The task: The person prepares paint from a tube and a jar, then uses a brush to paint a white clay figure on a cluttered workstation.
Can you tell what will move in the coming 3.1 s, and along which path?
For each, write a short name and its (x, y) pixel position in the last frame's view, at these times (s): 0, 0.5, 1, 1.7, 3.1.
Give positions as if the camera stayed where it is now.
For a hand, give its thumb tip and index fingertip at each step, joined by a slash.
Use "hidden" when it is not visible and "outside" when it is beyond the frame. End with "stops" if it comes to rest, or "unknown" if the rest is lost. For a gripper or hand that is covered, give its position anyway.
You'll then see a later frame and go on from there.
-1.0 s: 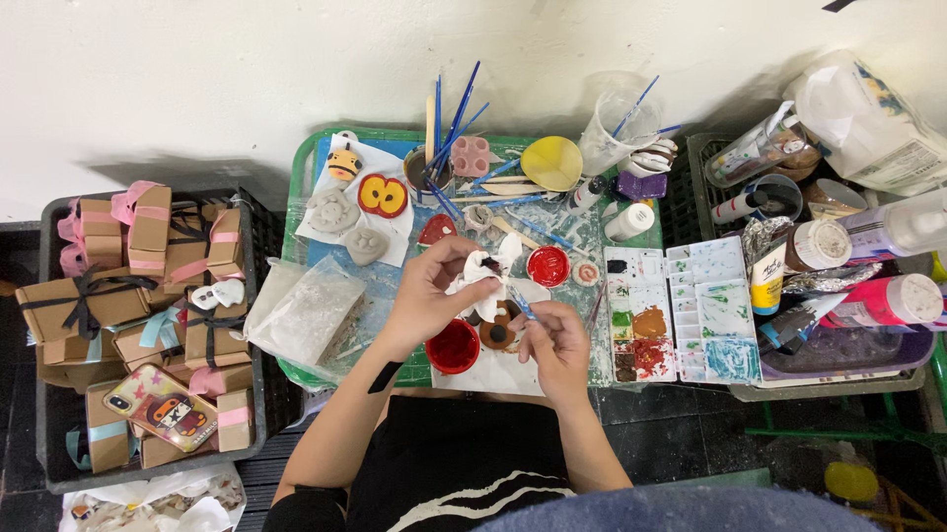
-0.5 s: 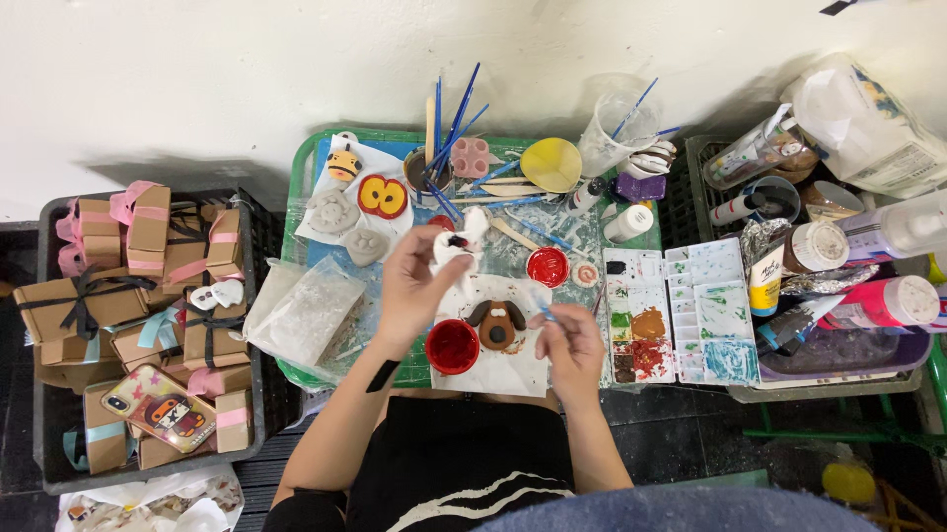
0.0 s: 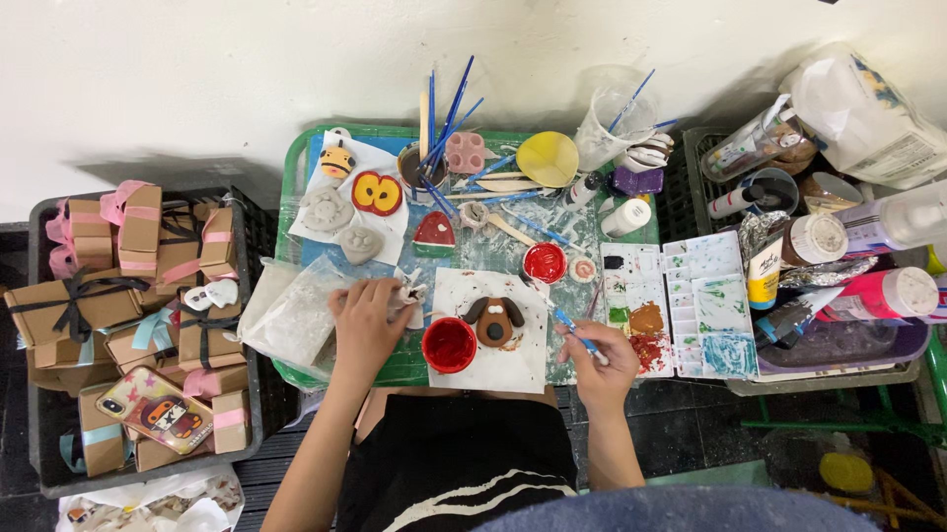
crumpled paint-stained white tissue: (407, 293) (409, 299) (410, 272) (428, 271) (416, 284)
blue and white paintbrush: (574, 331) (574, 333) (549, 309) (496, 302) (677, 332)
left hand: (412, 308)/(397, 285) (408, 320)/(398, 289) (406, 284)/(389, 267) (421, 288)/(412, 277) (410, 293)/(392, 290)
right hand: (571, 339)/(578, 333) (572, 344)/(581, 336) (548, 305)/(542, 303) (510, 305)/(503, 301) (674, 331)/(678, 323)

